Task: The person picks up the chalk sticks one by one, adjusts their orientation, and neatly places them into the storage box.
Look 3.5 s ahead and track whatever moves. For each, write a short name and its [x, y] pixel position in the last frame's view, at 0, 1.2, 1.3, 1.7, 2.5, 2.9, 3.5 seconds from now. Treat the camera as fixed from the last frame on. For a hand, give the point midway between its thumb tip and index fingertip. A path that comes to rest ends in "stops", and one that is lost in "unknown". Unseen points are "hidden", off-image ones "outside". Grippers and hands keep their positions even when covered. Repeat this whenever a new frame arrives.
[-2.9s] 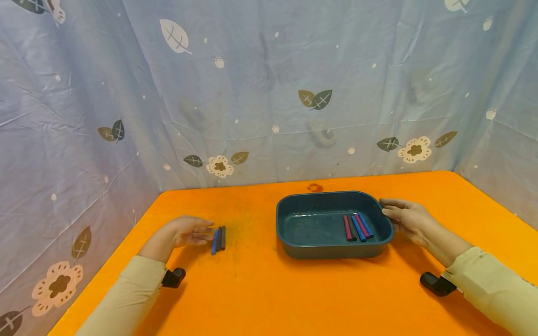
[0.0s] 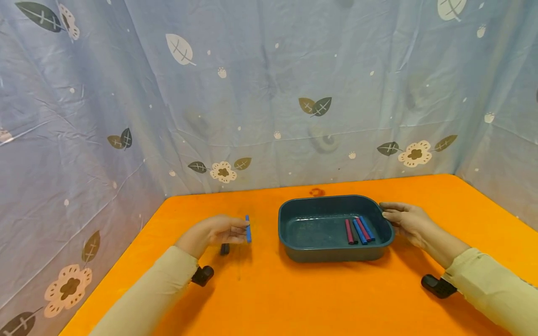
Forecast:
blue chalk stick: [248, 229] [297, 209] [302, 209] [321, 210] [337, 214] [344, 231] [348, 230]
left hand: [250, 228] [299, 208] [305, 208] [324, 209] [340, 212] [346, 227] [345, 220]

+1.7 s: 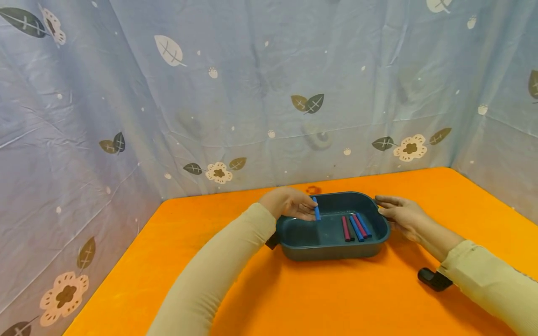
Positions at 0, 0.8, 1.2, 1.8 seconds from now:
blue chalk stick: [316, 208] [333, 211] [340, 229] [345, 227]
left hand: [319, 207] [335, 210] [342, 224] [341, 217]

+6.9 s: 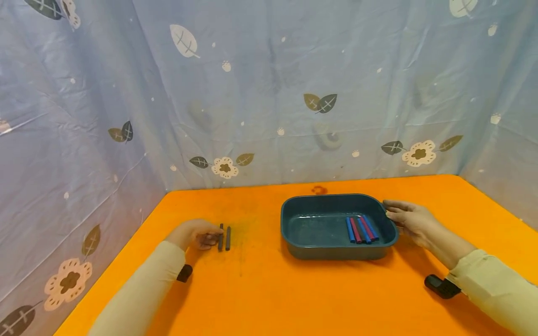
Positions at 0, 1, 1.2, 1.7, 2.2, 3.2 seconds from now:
dark gray chalk stick: [221, 237] [251, 216] [265, 213] [301, 204] [329, 202] [345, 232]
left hand: [223, 235] [253, 214] [268, 210] [305, 201] [333, 200] [347, 228]

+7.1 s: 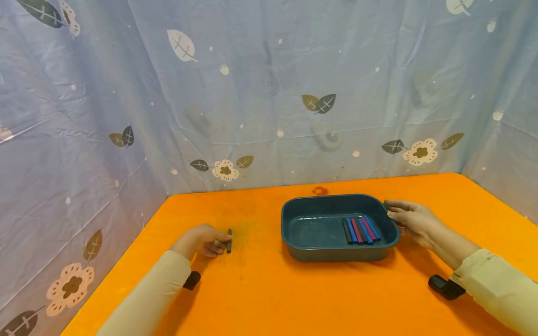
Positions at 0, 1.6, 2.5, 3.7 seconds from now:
dark gray chalk stick: [230, 241] [254, 229] [289, 212] [330, 200]
left hand: [231, 242] [257, 234] [292, 215] [333, 203]

